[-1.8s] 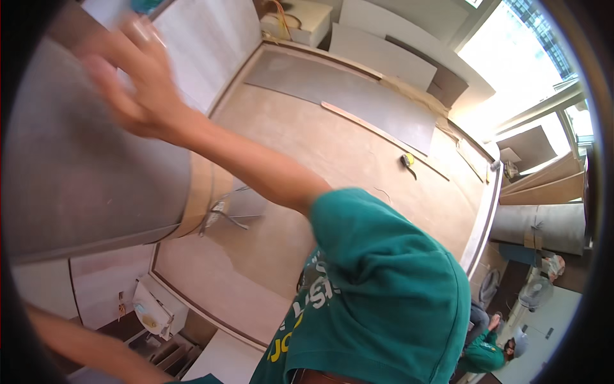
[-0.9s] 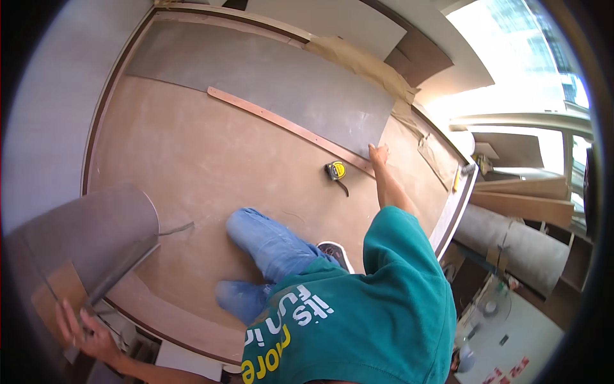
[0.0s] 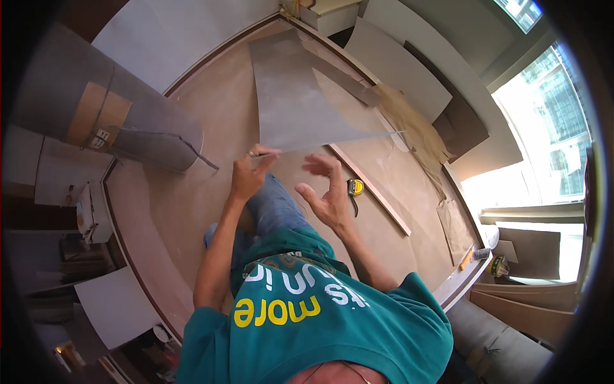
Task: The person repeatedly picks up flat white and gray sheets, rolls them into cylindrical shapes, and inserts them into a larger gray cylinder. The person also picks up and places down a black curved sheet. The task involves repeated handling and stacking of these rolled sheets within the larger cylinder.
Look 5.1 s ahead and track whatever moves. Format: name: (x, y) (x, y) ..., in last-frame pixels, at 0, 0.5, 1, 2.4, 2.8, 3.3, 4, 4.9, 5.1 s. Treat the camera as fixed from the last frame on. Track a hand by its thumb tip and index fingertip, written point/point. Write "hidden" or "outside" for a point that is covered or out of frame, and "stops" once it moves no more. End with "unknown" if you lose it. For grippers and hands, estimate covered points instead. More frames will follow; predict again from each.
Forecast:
long gray sheet with white reverse: (293, 104) (253, 117) (248, 107) (245, 92) (250, 88) (246, 76) (243, 88) (228, 75) (226, 67)
left hand: (276, 160)/(272, 147) (219, 123)/(219, 119) (260, 140)/(247, 117) (267, 161)/(278, 139) (265, 149)/(279, 130) (269, 139)/(281, 129) (257, 158)/(260, 144) (247, 151)/(247, 156) (247, 151)/(247, 156)
right hand: (304, 178)/(314, 156) (251, 132)/(235, 107) (265, 119)/(265, 108) (283, 154)/(284, 161) (286, 134)/(290, 137) (272, 151)/(270, 126) (273, 117)/(278, 110) (265, 119)/(279, 118) (259, 145)/(272, 127)

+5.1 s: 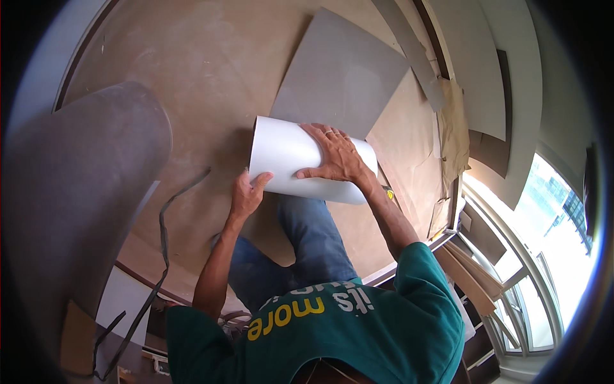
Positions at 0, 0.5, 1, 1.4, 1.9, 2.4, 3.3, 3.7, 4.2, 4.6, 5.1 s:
long gray sheet with white reverse: (307, 156) (321, 161) (329, 164) (308, 165) (293, 152) (292, 156) (295, 166) (305, 163) (327, 172) hidden hidden
left hand: (270, 173)/(265, 170) (293, 155)/(286, 146) (298, 155)/(278, 145) (263, 164)/(261, 166) (249, 160)/(250, 161) (249, 161)/(249, 165) (243, 151)/(246, 151) (251, 167)/(253, 161) (272, 186)/(269, 176) unknown
right hand: (299, 179)/(307, 126) (328, 160)/(333, 128) (347, 150)/(346, 134) (313, 138)/(312, 130) (312, 77)/(323, 54) (309, 126)/(315, 115) (293, 176)/(297, 150) (355, 150)/(353, 147) (398, 177)/(385, 160) unknown

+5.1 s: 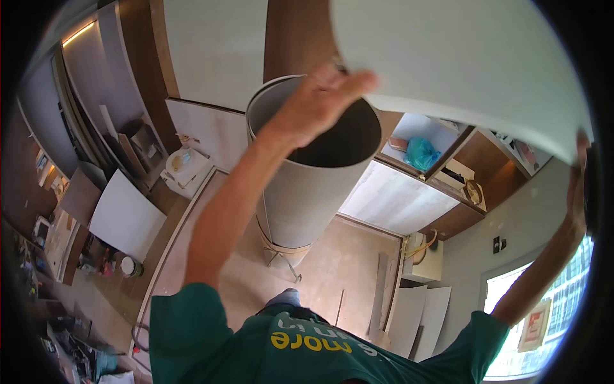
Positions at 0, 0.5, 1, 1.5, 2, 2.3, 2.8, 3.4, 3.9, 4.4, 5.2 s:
long gray sheet with white reverse: (465, 62) (314, 91) (285, 132) (291, 135) (305, 133) (296, 142) (299, 140) (316, 143) (323, 134) (242, 131) hidden
large gray roll with cardboard band: (302, 182) (302, 182) (302, 182) (302, 182) (302, 182) (302, 182) (287, 178) (298, 180) (302, 178) (260, 175) (270, 194)
left hand: (377, 80)/(387, 62) (201, 95)/(202, 82) (258, 123)/(266, 100) (270, 103)/(284, 84) (280, 109)/(280, 100) (274, 105)/(283, 92) (261, 99)/(267, 78) (273, 98)/(270, 86) (269, 97)/(268, 92) (248, 87)/(253, 75) (422, 220)/(423, 195)
right hand: (574, 149)/(576, 135) (355, 87)/(353, 79) (311, 164)/(310, 154) (328, 161)/(325, 154) (332, 160)/(338, 152) (341, 160)/(345, 158) (341, 171)/(351, 176) (326, 91)/(328, 91) (328, 86)/(329, 88) (338, 138)/(346, 140) (334, 305)/(345, 296)

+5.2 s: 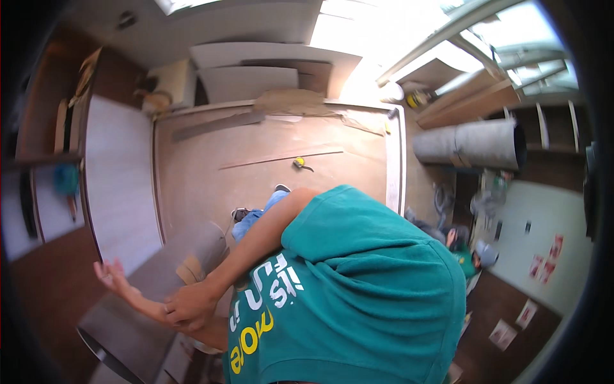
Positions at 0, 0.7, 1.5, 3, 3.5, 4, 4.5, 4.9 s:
white rectangular sheet: (248, 83) (248, 83) (248, 83) (248, 83) (248, 83) (245, 79) (247, 64) (260, 51)
left hand: (93, 269)/(80, 267) (256, 116)/(251, 109) (285, 137)/(279, 134) (284, 132)/(279, 131) (284, 132)/(280, 131) (286, 130)/(281, 131) (289, 131)/(283, 131) (299, 81)/(294, 85)
right hand: (189, 329)/(179, 321) (296, 138)/(295, 128) (309, 79)/(308, 74) (308, 73)/(307, 70) (290, 77)/(287, 69) (281, 78)/(283, 78) (287, 57)/(285, 58) (301, 31)/(298, 33)

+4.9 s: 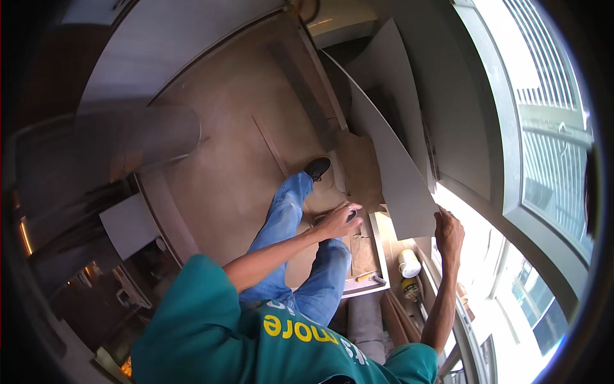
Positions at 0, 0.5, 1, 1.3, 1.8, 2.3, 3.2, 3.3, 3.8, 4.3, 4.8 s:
white rectangular sheet: (393, 163) (351, 199) (271, 165) (216, 101) (205, 86) (234, 65) (181, 46) (183, 43) (191, 45) (184, 43) (184, 43)
left hand: (363, 221)/(360, 208) (386, 212)/(381, 203) (296, 173)/(304, 162) (214, 109)/(221, 96) (198, 77)/(198, 71) (190, 75)/(183, 71) (156, 33)/(159, 37) (159, 31)/(160, 38) (158, 33)/(163, 41) (160, 47)/(165, 54) (194, 109)/(191, 110)
right hand: (439, 215)/(438, 206) (429, 297)/(428, 281) (367, 317)/(356, 287) (261, 202)/(246, 169) (229, 148)/(231, 115) (326, 150)/(342, 130) (250, 148)/(265, 150) (248, 140)/(264, 142) (241, 155)/(256, 159) (254, 163)/(265, 163) (317, 166)/(322, 163)

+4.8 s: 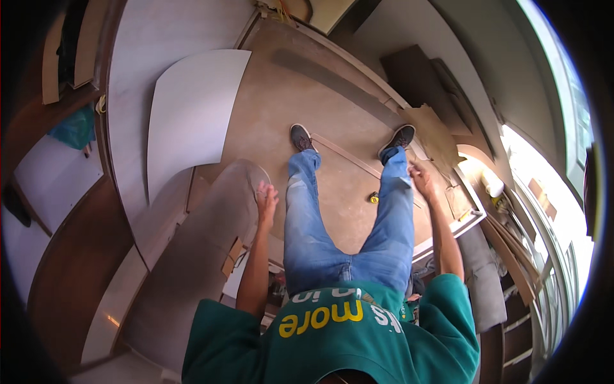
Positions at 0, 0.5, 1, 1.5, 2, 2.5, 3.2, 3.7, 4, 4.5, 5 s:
dark gray rectangular sheet: (420, 88) (420, 88) (433, 88) (428, 81) (468, 122) (410, 347) (342, 380) (231, 337) (209, 309) (244, 306) (258, 291)
left hand: (271, 184)/(262, 181) (395, 187)/(389, 174) (445, 191)/(446, 180) (447, 188)/(448, 179) (414, 174)/(405, 161) (312, 318)/(240, 288) (331, 383)/(328, 377) outside outside (234, 371)/(223, 358) (232, 346)/(224, 333)
right hand: (411, 168)/(411, 160) (447, 123)/(447, 122) (442, 110)/(448, 104) (441, 114)/(441, 114) (495, 163)/(493, 157) (536, 310)/(540, 300) (543, 238)/(556, 185) (395, 190)/(383, 140) (301, 229)/(283, 174) (314, 240)/(333, 182) (341, 265)/(392, 209)

